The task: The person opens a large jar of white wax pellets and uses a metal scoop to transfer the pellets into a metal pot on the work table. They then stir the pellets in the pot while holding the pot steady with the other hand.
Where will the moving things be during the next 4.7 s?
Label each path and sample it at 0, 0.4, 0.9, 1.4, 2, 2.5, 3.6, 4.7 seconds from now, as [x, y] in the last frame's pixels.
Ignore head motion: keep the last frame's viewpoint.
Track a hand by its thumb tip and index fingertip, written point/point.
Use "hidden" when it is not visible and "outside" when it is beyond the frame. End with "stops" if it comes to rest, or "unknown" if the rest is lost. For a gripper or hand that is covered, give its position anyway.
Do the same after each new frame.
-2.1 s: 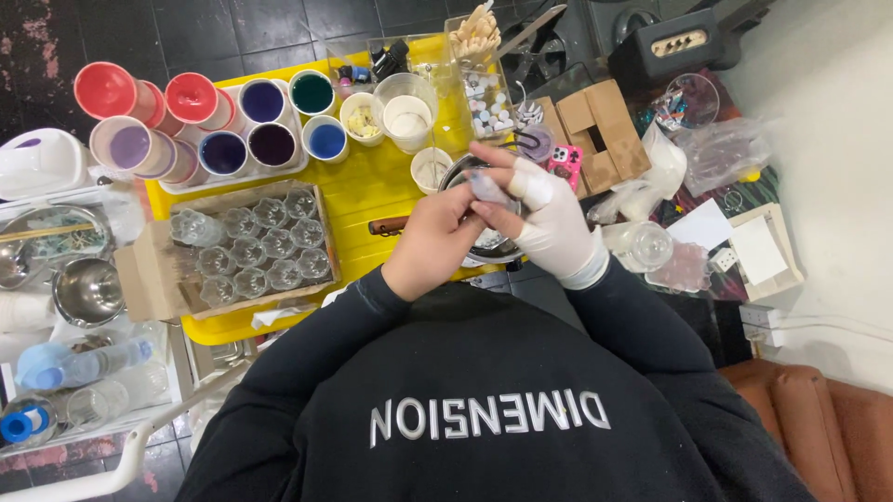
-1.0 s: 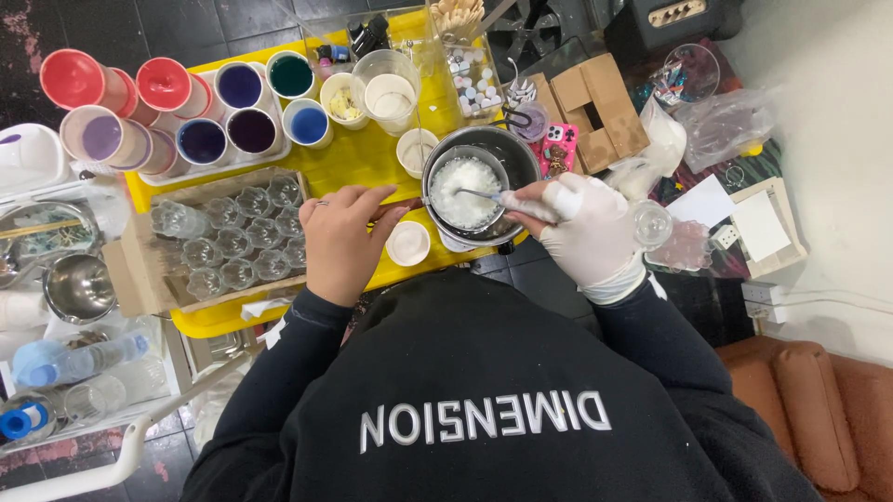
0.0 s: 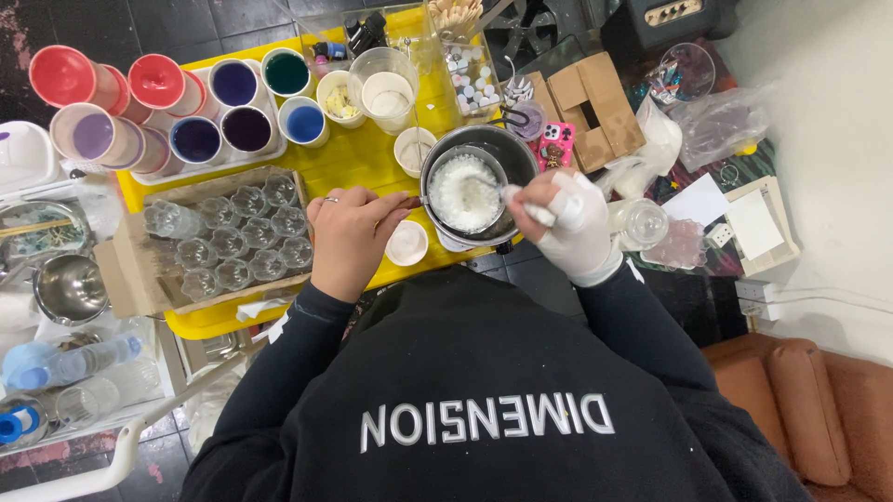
metal spoon with plastic-wrapped handle: [508, 194] [509, 220] [512, 176] [498, 223] [507, 217] [468, 178] [515, 198] [511, 191]
right hand: [508, 201]/[523, 200] [507, 228]/[520, 226] [509, 181]/[520, 178] [493, 247]/[499, 230] [497, 226]/[509, 220] [455, 193]/[466, 175] [513, 201]/[529, 197] [508, 204]/[521, 197]

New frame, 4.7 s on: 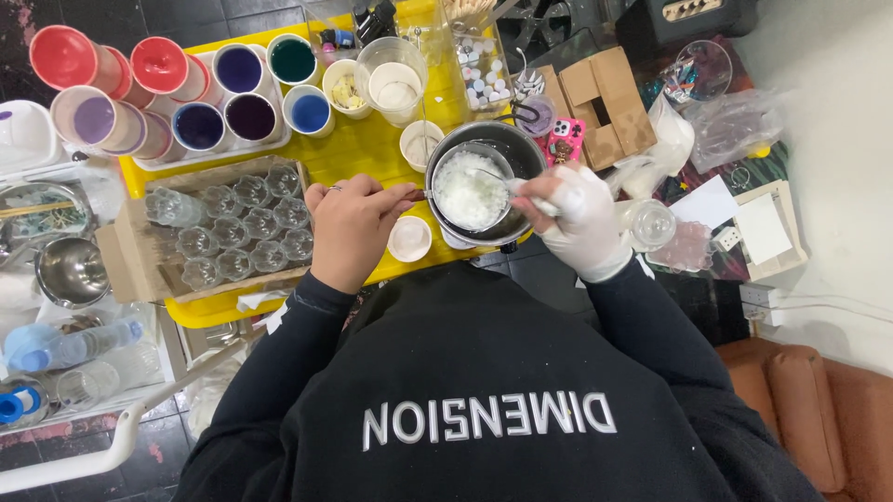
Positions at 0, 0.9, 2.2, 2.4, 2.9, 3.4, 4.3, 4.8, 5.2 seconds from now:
metal spoon with plastic-wrapped handle: [513, 187] [512, 207] [503, 184] [510, 191] [506, 184] [504, 184] [518, 204] [512, 183] [508, 167]
right hand: [510, 201]/[524, 194] [510, 212]/[523, 212] [497, 209]/[504, 187] [506, 199]/[519, 192] [502, 204]/[515, 189] [497, 207]/[507, 187] [515, 205]/[532, 206] [514, 205]/[517, 184] [508, 189]/[515, 171]

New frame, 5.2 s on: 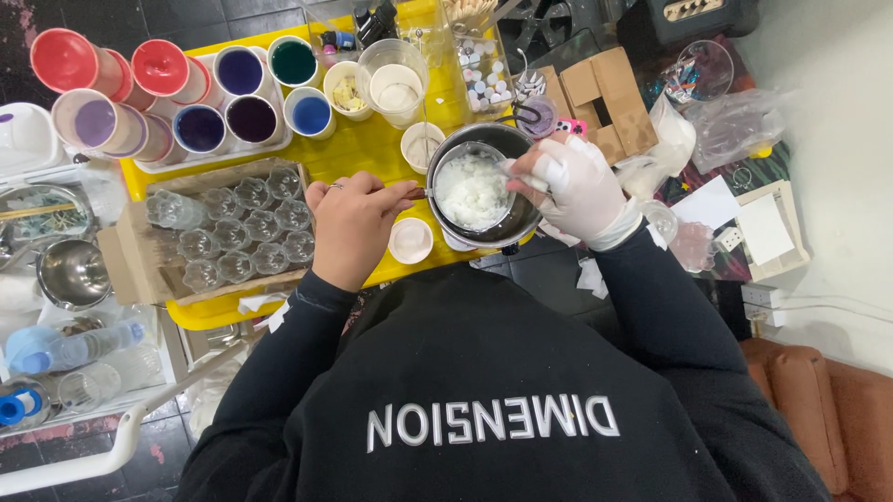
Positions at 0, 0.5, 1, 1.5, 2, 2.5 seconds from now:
metal spoon with plastic-wrapped handle: [508, 167] [525, 200] [511, 221] [496, 204] [486, 201] [497, 220]
right hand: [507, 189]/[514, 171] [524, 202]/[541, 204] [504, 221]/[524, 225] [469, 205]/[498, 211] [489, 227]/[492, 206] [501, 260]/[502, 232]

